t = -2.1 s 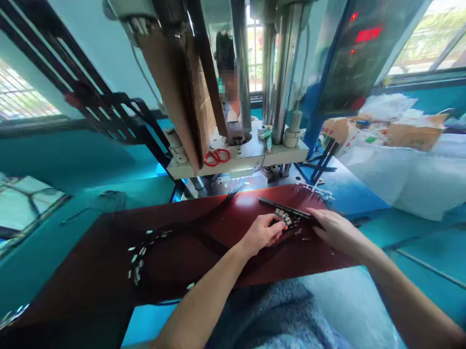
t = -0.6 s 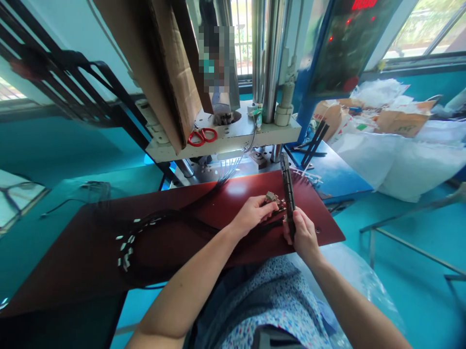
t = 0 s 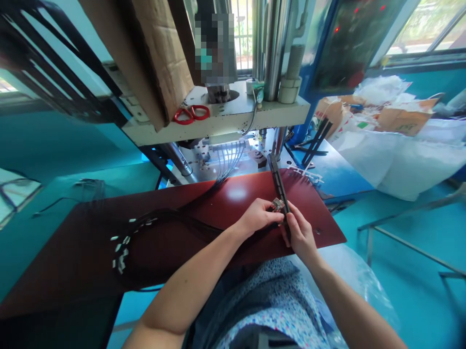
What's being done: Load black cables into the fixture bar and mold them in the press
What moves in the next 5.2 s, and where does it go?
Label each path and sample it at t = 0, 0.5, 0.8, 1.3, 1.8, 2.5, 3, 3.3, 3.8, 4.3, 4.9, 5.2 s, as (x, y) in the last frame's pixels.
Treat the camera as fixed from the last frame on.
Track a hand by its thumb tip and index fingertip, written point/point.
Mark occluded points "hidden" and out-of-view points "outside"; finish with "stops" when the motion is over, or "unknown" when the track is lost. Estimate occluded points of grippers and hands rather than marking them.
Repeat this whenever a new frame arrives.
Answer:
dark metal fixture bar: (280, 194) (282, 194) (279, 195) (279, 196) (273, 196) (273, 196) (268, 198) (268, 197) (269, 195) (260, 197) stops
bundle of black cables: (210, 232) (208, 228) (207, 228) (205, 227) (203, 225) (201, 223) (198, 222) (198, 222) (196, 221) (194, 222) stops
left hand: (287, 216)/(277, 222) (284, 207)/(277, 213) (283, 210)/(277, 215) (273, 193)/(268, 198) (278, 204)/(272, 208) (272, 194)/(263, 198) (273, 197)/(263, 202) (271, 197)/(262, 202) (261, 187)/(256, 192) (263, 192)/(255, 196) (261, 192)/(257, 196) (256, 184)/(253, 193)
right hand: (288, 212)/(282, 200) (291, 212)/(285, 201) (289, 213)/(282, 201) (290, 212)/(284, 200) (286, 213)/(280, 202) (288, 213)/(280, 203) (285, 215)/(277, 204) (284, 216)/(276, 204) (285, 213)/(278, 203) (278, 216)/(272, 205) stops

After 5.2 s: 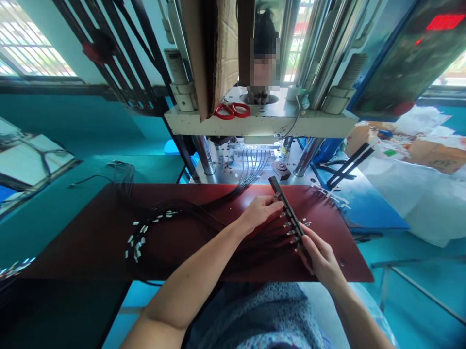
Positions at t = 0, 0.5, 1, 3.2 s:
dark metal fixture bar: (291, 217) (291, 216) (280, 218) (295, 239)
bundle of black cables: (214, 225) (213, 223) (207, 222) (194, 241)
bundle of black cables: (222, 201) (222, 201) (222, 201) (267, 243)
left hand: (284, 199)/(277, 207) (280, 199)/(273, 208) (269, 197)/(267, 204) (285, 235)/(287, 242)
right hand: (302, 234)/(293, 222) (303, 234)/(297, 219) (291, 231)/(286, 221) (312, 171)/(310, 171)

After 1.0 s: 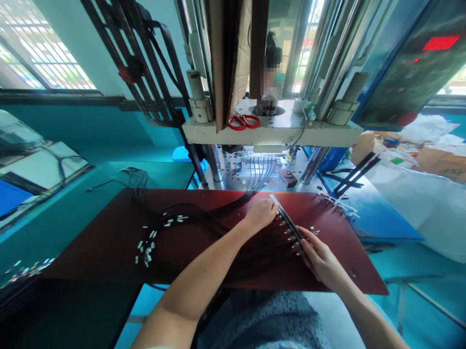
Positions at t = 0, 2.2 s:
dark metal fixture bar: (290, 225) (305, 246)
bundle of black cables: (217, 228) (209, 245)
bundle of black cables: (232, 206) (279, 249)
left hand: (277, 204)/(275, 211) (296, 241)/(298, 249)
right hand: (300, 239)/(294, 229) (320, 180)/(317, 179)

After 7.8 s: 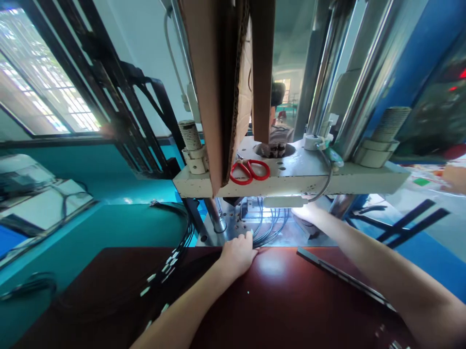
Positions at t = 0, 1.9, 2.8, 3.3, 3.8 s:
left hand: (255, 248)/(248, 243) (254, 196)/(255, 196) (285, 218)/(284, 201) (271, 206)/(267, 195) (270, 219)/(267, 203)
right hand: (289, 207)/(282, 204) (296, 206)/(286, 200) (294, 213)/(282, 206) (296, 207)/(282, 204) (274, 205)/(262, 202)

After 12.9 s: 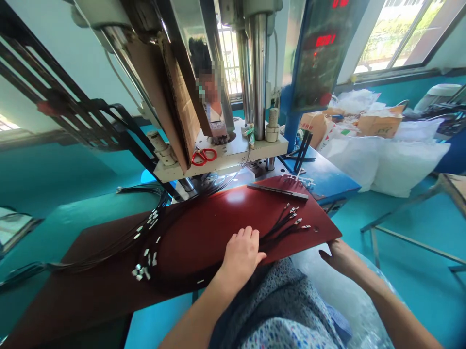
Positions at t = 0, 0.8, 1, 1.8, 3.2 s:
dark metal fixture bar: (277, 191) (277, 191) (277, 191) (277, 191) (261, 208)
bundle of black cables: (237, 259) (244, 275) (238, 282) (257, 256) (252, 257)
left hand: (262, 252)/(259, 237) (254, 269)/(255, 271) unknown
right hand: (322, 250)/(315, 239) (259, 227)/(248, 226) (250, 259)/(233, 253) (249, 214)/(237, 212) (268, 217)/(264, 225)

